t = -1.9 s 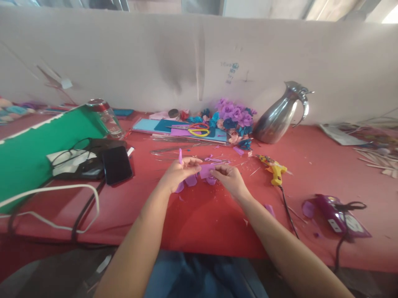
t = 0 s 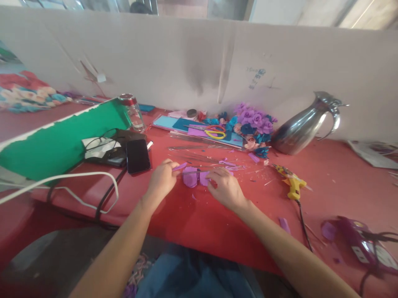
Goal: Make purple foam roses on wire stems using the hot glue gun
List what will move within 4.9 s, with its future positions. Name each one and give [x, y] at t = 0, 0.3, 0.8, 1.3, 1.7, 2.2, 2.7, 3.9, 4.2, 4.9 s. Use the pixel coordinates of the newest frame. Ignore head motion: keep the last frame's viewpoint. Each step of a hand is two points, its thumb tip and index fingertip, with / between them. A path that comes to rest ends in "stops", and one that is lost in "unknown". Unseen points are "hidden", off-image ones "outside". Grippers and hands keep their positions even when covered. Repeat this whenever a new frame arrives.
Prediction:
wire stem with purple foam bud: [178, 167] [194, 175] [194, 176] [198, 185] [199, 187] [199, 184] [200, 175] [199, 174] [199, 175] [206, 190]
purple foam petal: hidden hidden hidden [204, 176] [204, 176] [205, 176] [207, 177] [212, 170] [219, 165] [221, 165]
left hand: [177, 171]/[181, 172] [194, 179]/[200, 176] [196, 180]/[201, 179] [194, 183]/[206, 184] [199, 182]/[205, 185] [198, 180]/[205, 181] [199, 179]/[202, 183] [200, 179]/[203, 182] [199, 180]/[203, 182] [196, 184]/[208, 182]
right hand: [210, 182]/[205, 181] [210, 184]/[207, 185] [210, 180]/[208, 183] [211, 178]/[209, 182] [211, 180]/[209, 183] [212, 178]/[211, 180] [211, 180]/[209, 182] [217, 172]/[218, 175] [224, 167]/[224, 171] [224, 164]/[224, 168]

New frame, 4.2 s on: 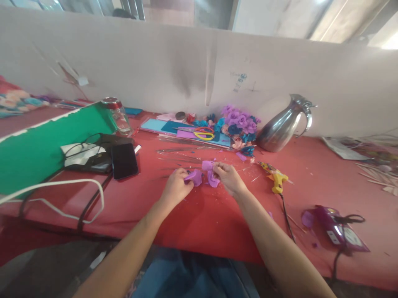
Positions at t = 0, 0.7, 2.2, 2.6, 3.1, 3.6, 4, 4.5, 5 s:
yellow hot glue gun: [277, 179] [277, 179] [277, 179] [277, 179] [285, 172] [308, 188] [281, 200] [266, 204] [266, 202]
wire stem with purple foam bud: [189, 176] [196, 191] [221, 160] [220, 164] [231, 172] [230, 175] [229, 179] [232, 182] [233, 182]
purple foam petal: [208, 166] [209, 165] [238, 176] [235, 171] [235, 181] [233, 189] [230, 193] stops
left hand: [189, 181]/[193, 183] [186, 186]/[198, 183] [239, 176]/[233, 176] [241, 176]/[239, 176] [233, 186]/[235, 186] [228, 188]/[232, 185] [225, 187]/[228, 186] [227, 189]/[228, 189] [228, 190]/[229, 189]
right hand: [212, 167]/[213, 171] [212, 164]/[213, 168] [243, 176]/[242, 180] [246, 177]/[244, 180] [275, 177]/[279, 178] [294, 187]/[291, 185] [270, 208]/[267, 211] [258, 211]/[262, 220] [258, 209]/[267, 221]

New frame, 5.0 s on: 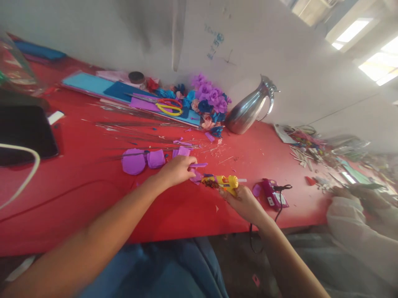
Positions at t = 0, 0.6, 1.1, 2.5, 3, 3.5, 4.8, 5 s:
yellow hot glue gun: [227, 183] [228, 178] [227, 181] [227, 179] [231, 168] [234, 159] stops
wire stem with purple foam bud: [198, 166] [198, 166] [198, 166] [197, 166] [186, 150] [182, 147] [192, 147] [192, 149]
purple foam petal: [197, 177] [197, 177] [197, 178] [196, 177] [194, 168] [188, 161] [200, 138] [201, 138]
left hand: [192, 173]/[193, 173] [192, 172]/[193, 172] [192, 173]/[191, 173] [191, 173]/[192, 173] [192, 165]/[191, 160] [188, 158]/[188, 156] [195, 146]/[192, 152] [196, 148]/[190, 148]

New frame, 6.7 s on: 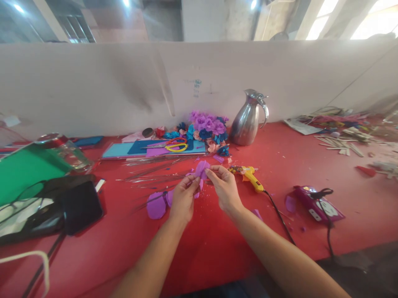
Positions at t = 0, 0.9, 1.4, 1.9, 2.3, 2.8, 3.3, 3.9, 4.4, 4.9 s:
yellow hot glue gun: [250, 175] [250, 175] [250, 175] [250, 175] [250, 175] [250, 175] [248, 173] [257, 186] [244, 200] [243, 201]
wire stem with purple foam bud: [201, 175] [197, 174] [197, 174] [197, 174] [199, 173] [195, 172] [202, 178] [214, 192] [214, 195] [214, 195]
purple foam petal: [203, 170] [199, 169] [199, 169] [199, 169] [200, 170] [197, 169] [205, 175] [217, 190] [217, 194] [217, 194]
left hand: [204, 178]/[200, 179] [201, 178]/[198, 179] [200, 178]/[198, 179] [199, 178]/[197, 177] [201, 178]/[199, 177] [197, 177]/[194, 176] [203, 182]/[202, 183] [211, 195]/[210, 197] [211, 197]/[213, 202] [211, 198]/[214, 201]
right hand: [206, 169]/[207, 172] [204, 174]/[206, 172] [202, 174]/[205, 173] [204, 176]/[206, 172] [201, 177]/[202, 176] [212, 171]/[211, 170] [250, 181]/[252, 178] [249, 202]/[247, 196] [244, 210]/[243, 207] [244, 211]/[244, 211]

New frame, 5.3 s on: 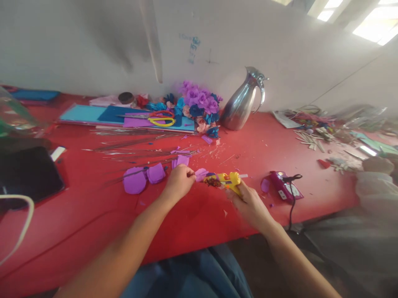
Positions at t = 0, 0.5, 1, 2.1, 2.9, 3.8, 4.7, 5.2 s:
yellow hot glue gun: [229, 180] [236, 151] [237, 157] stops
wire stem with purple foam bud: [198, 175] [189, 154] [186, 149] [192, 151] stops
purple foam petal: [201, 175] [193, 151] [188, 144] [195, 148] [192, 149] stops
left hand: [194, 178]/[196, 181] [189, 159]/[186, 163] [185, 154]/[185, 157] [187, 157]/[189, 156] [187, 157]/[185, 156] [190, 155]/[186, 157] [189, 158]/[186, 161] [188, 157]/[188, 157]
right hand: [228, 190]/[229, 192] [233, 154]/[236, 161] [184, 154]/[183, 154] [190, 155]/[188, 155] [190, 154]/[189, 157] [192, 156]/[189, 156] [188, 158]/[188, 155] [188, 157]/[190, 156]

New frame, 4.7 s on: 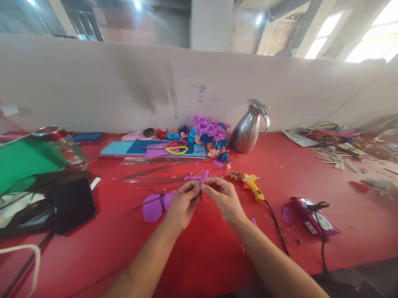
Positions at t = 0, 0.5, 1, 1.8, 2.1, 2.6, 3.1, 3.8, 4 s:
right hand: [202, 187]/[202, 183] [202, 186]/[203, 183] [204, 187]/[205, 185] [213, 183]/[208, 180] [213, 182]/[208, 184] [214, 184]/[206, 186] [212, 182]/[210, 179] [213, 178]/[210, 177] [204, 186]/[202, 182]

